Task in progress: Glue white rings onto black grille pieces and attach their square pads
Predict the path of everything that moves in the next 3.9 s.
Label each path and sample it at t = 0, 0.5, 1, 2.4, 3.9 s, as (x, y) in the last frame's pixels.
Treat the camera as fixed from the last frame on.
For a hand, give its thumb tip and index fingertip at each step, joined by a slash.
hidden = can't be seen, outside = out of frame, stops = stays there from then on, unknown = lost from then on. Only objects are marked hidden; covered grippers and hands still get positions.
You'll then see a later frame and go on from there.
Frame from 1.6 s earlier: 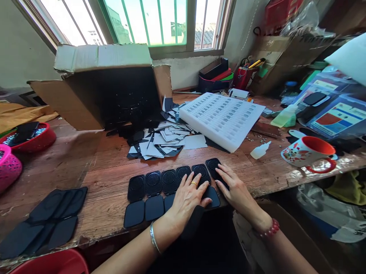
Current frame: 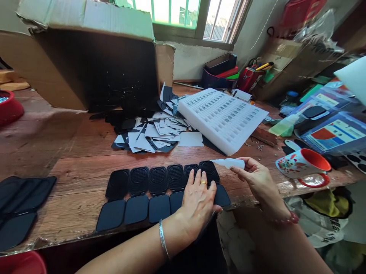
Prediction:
small white glue bottle: (232, 163) (222, 156) (220, 153) (227, 155) (233, 157)
right hand: (230, 166)/(232, 161) (227, 150)/(226, 156) (218, 150)/(220, 153) (223, 153)/(225, 156) (236, 151)/(234, 155)

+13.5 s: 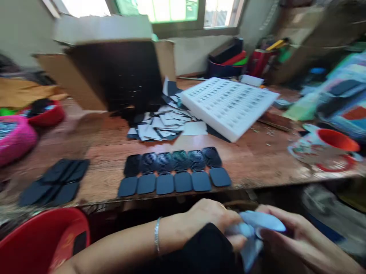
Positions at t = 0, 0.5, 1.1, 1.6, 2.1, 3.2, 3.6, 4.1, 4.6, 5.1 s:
small white glue bottle: (239, 229) (212, 227) (172, 224) (173, 220) (178, 224) (189, 221) (190, 218) (189, 216) (188, 220) (177, 234)
white backing paper scrap: (259, 230) (234, 226) (197, 219) (212, 215) (206, 224) (219, 207) (206, 212) (205, 216) (208, 221) (201, 232)
black square pad with ring mark: (207, 250) (179, 244) (140, 237) (138, 233) (145, 233) (153, 243) (159, 252) (159, 246) (156, 245) (147, 222)
left hand: (244, 244)/(238, 237) (187, 240)/(199, 230) (175, 237)/(179, 243) (181, 230)/(185, 234) (188, 231)/(192, 241) (198, 231)/(202, 231) (199, 222)/(205, 222) (198, 219)/(203, 223) (196, 225)/(199, 227) (191, 230)/(199, 250)

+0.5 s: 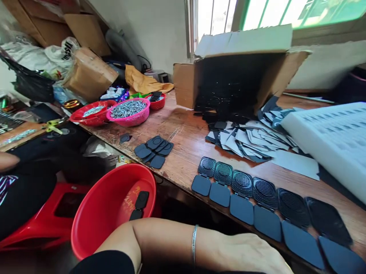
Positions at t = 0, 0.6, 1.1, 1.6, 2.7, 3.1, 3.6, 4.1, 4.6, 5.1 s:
small white glue bottle: outside outside (273, 273) outside outside outside outside outside outside outside
black square pad with ring mark: outside (224, 254) (222, 247) (234, 256) (234, 272) outside outside outside (242, 249) (231, 234)

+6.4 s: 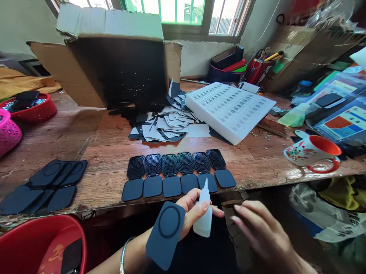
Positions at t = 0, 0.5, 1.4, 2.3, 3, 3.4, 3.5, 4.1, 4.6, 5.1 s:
small white glue bottle: (203, 214) (222, 160) (209, 140) (210, 141) (216, 148) (206, 151) (204, 148) (209, 141) (223, 144) (199, 141)
black square pad with ring mark: (165, 235) (183, 216) (192, 210) (194, 211) (193, 212) (192, 213) (193, 213) (193, 213) (194, 212) (178, 215)
left hand: (211, 202)/(213, 205) (207, 181)/(208, 174) (209, 189)/(204, 171) (208, 188)/(205, 171) (208, 189)/(204, 172) (208, 188)/(204, 172) (209, 188)/(204, 172) (208, 189)/(204, 171) (209, 189)/(205, 172) (193, 192)/(188, 171)
right hand: (242, 221)/(233, 212) (220, 166)/(221, 156) (206, 139)/(208, 140) (206, 141)/(210, 143) (212, 149)/(215, 150) (202, 151)/(206, 152) (200, 149)/(203, 150) (205, 142)/(209, 142) (219, 141)/(222, 143) (194, 138)/(200, 139)

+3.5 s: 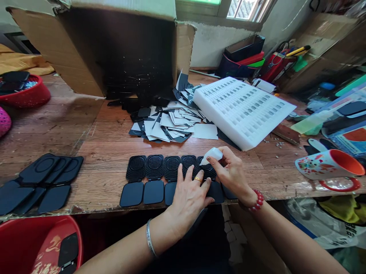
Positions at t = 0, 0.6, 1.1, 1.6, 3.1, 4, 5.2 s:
small white glue bottle: (213, 155) (219, 148) (234, 152) (208, 147) (197, 157) (209, 152) (183, 146)
black square pad with ring mark: (195, 223) (195, 224) (196, 222) (179, 224) (180, 223) (178, 222) (162, 232)
left hand: (213, 198)/(210, 179) (213, 198)/(209, 179) (213, 199)/(210, 179) (197, 200)/(192, 177) (195, 196)/(193, 177) (194, 198)/(192, 177) (178, 199)/(175, 180)
right hand: (209, 156)/(212, 157) (215, 148)/(218, 148) (232, 149)/(233, 150) (203, 144)/(209, 144) (191, 158)/(197, 159) (205, 150)/(210, 150) (179, 146)/(185, 147)

